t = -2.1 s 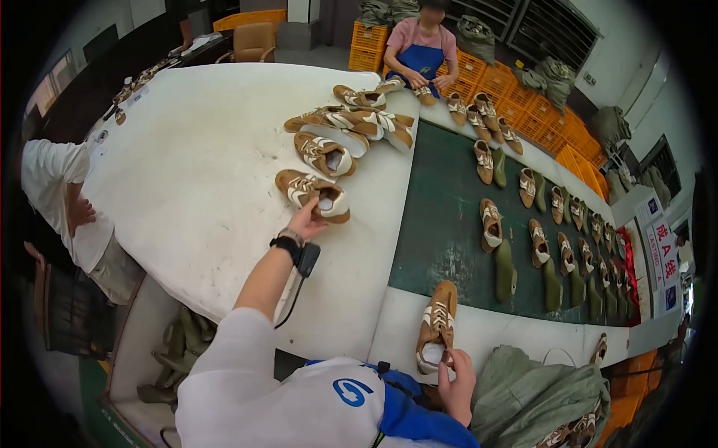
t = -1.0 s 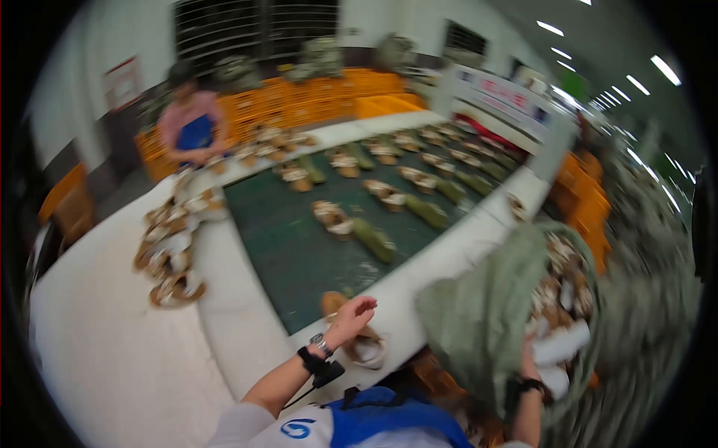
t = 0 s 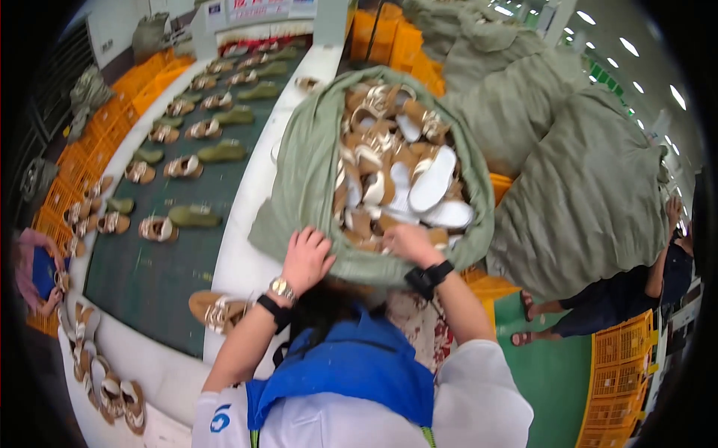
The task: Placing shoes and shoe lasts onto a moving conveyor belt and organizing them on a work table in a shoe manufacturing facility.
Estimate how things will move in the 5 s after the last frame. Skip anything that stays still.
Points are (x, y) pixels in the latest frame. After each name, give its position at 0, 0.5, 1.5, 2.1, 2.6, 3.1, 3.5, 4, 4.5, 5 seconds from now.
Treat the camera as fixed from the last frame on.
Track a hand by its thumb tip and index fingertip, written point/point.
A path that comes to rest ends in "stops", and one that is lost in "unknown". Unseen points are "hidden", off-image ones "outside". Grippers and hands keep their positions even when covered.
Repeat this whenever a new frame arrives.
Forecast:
brown and white sneaker: (413, 233) (415, 177) (239, 264) (239, 264) (239, 264) (239, 264) (233, 264) (213, 273) stops
brown and white sneaker: (432, 179) (432, 179) (432, 179) (432, 179) (435, 167) (309, 243) (229, 300) (208, 299) stops
green woven sack of shoes: (381, 179) (381, 179) (381, 179) (381, 179) (381, 179) (381, 179) (381, 179) (381, 179) (375, 180) (384, 134)
left hand: (332, 259)/(327, 247) (339, 261)/(328, 229) (246, 327)/(227, 310) (273, 279)/(269, 258) (297, 284)/(297, 269) (284, 279)/(282, 253) (232, 304)/(241, 307) (229, 285)/(221, 274) (313, 126)/(287, 110) (296, 124)/(308, 125)
right hand: (386, 244)/(388, 244) (450, 164)/(439, 158) (344, 220)/(353, 212) (404, 232)/(411, 215) (434, 183)/(435, 170) (346, 172)/(335, 161) (264, 277)/(260, 256) (335, 241)/(330, 229) (459, 202)/(472, 196) (501, 120)/(495, 118)

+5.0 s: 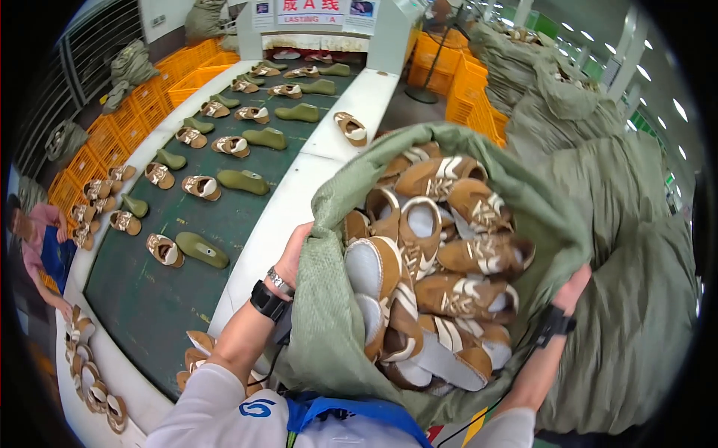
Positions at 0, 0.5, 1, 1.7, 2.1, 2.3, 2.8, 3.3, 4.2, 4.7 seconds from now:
green woven sack of shoes: (432, 269) (425, 248) (389, 248) (396, 278) (395, 261) (389, 271) (383, 283) stops
brown and white sneaker: hidden hidden (461, 299) (461, 299) (461, 299) (461, 296) (446, 351) (225, 320) (218, 355) (240, 353)
brown and white sneaker: hidden hidden hidden (355, 354) (355, 354) (355, 354) (355, 354) (355, 354) (355, 354) (381, 329)
left hand: (317, 221)/(332, 230) (289, 257)/(315, 262) (282, 295)/(290, 285) (286, 339)/(282, 328) (284, 339)/(280, 327) (289, 339)/(287, 324) (272, 381)/(267, 366) (220, 406)/(208, 396) (225, 404)/(211, 391) (307, 392)/(310, 371)
right hand: (576, 253)/(571, 249) (569, 148)/(562, 140) (475, 216)/(489, 205) (472, 324)/(477, 312) (510, 284)/(505, 292) (513, 283)/(503, 292) (505, 295)/(512, 278) (274, 343)/(263, 339) (267, 359)/(262, 350) (389, 342)/(406, 322)

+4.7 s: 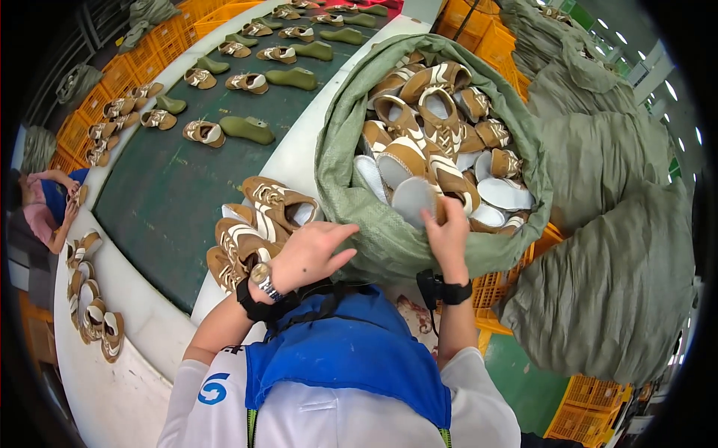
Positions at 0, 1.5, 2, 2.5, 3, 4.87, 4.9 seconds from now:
brown and white sneaker: (417, 203) (289, 198) stops
brown and white sneaker: (402, 164) (401, 168) (412, 128) (274, 183) (204, 238) (112, 336) (112, 336)
left hand: (346, 254)/(352, 227) (231, 263)/(223, 255) (286, 228)/(283, 196) (205, 223)/(208, 215) (195, 277)/(195, 258) (370, 234)/(371, 214) (367, 235)/(366, 215)
right hand: (426, 213)/(443, 194) (398, 178)/(413, 150) (466, 130)/(461, 111) (359, 145)/(319, 152) (237, 301)/(219, 301) (384, 226)/(388, 214) (387, 223)/(390, 211)

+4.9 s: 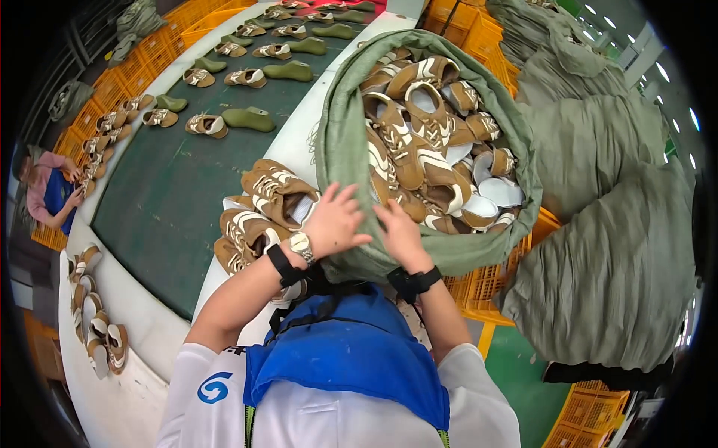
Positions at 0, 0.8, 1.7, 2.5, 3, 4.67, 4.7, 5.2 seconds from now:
brown and white sneaker: (385, 179) (394, 154) (285, 210) (157, 356) (144, 371) (111, 328) stops
left hand: (361, 233)/(359, 213) (331, 230)/(324, 220) (287, 253)/(268, 202) (147, 370)/(147, 359) (148, 361)/(149, 372) (344, 249)/(327, 238) (342, 250)/(327, 237) (336, 239)/(336, 217)
right hand: (382, 220)/(384, 208) (426, 188)/(416, 188) (339, 180)/(315, 183) (230, 222)/(223, 226) (225, 244)/(221, 246) (386, 211)/(383, 208) (388, 202)/(387, 199) (382, 171)/(398, 162)

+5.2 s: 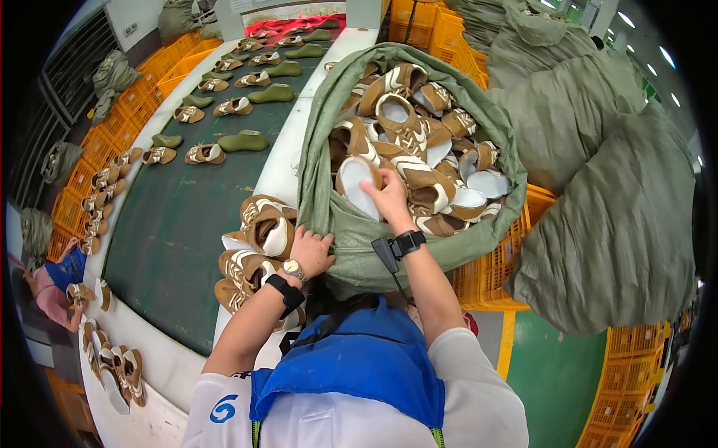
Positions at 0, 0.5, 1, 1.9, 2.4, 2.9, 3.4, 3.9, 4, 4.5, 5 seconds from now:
brown and white sneaker: (362, 187) (409, 149) (319, 197) (226, 328) (223, 340) stops
brown and white sneaker: (488, 184) (488, 184) (488, 184) (488, 184) (488, 177) (393, 147) (264, 250) (267, 197) (264, 197) (282, 203) (282, 203)
left hand: (331, 258)/(327, 237) (340, 242)/(335, 223) (269, 188)/(309, 185) (211, 343)/(220, 335) (184, 343)/(176, 338) (363, 211)/(350, 184) (237, 259)/(228, 236) (240, 303)/(228, 290) (249, 307)/(236, 291) (268, 270)/(259, 245) (273, 268)/(268, 250)
right hand: (360, 184)/(374, 173) (459, 160)/(454, 150) (356, 201)/(359, 167) (496, 203)/(495, 207) (488, 192)/(486, 196) (405, 202)/(402, 195) (323, 207)/(308, 185) (286, 202)/(281, 194) (293, 208)/(288, 199) (357, 176)/(354, 165) (478, 158)/(493, 158)

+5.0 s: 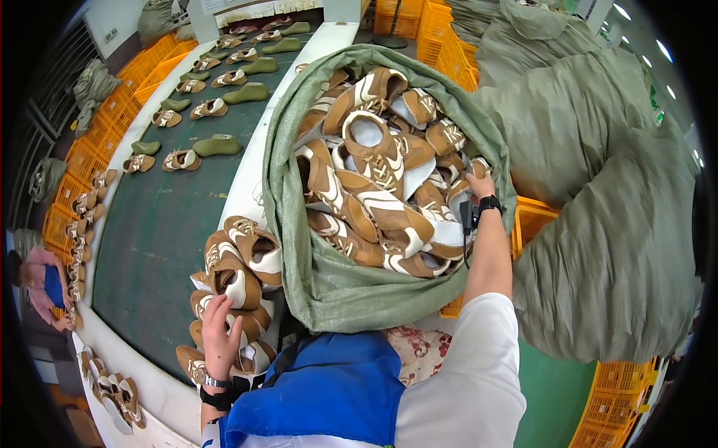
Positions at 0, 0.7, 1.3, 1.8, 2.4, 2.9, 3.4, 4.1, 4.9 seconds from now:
brown and white sneaker: (471, 179) (397, 207) (149, 371) (168, 439) (166, 433) (154, 425) (131, 402) stops
left hand: (238, 320)/(230, 302) (236, 292)/(244, 263) (164, 400)/(155, 386) (176, 435)/(171, 436) (178, 430)/(171, 433) (173, 427)/(165, 429) (118, 365)/(111, 366) (307, 313)/(303, 306) (321, 290)/(327, 273)
right hand: (469, 173)/(486, 171) (510, 169)/(487, 168) (253, 235)/(248, 225) (219, 295)/(215, 288) (214, 309)/(211, 304) (208, 312)/(204, 308) (221, 308)/(216, 303) (480, 208)/(485, 195) (465, 190)/(465, 180)

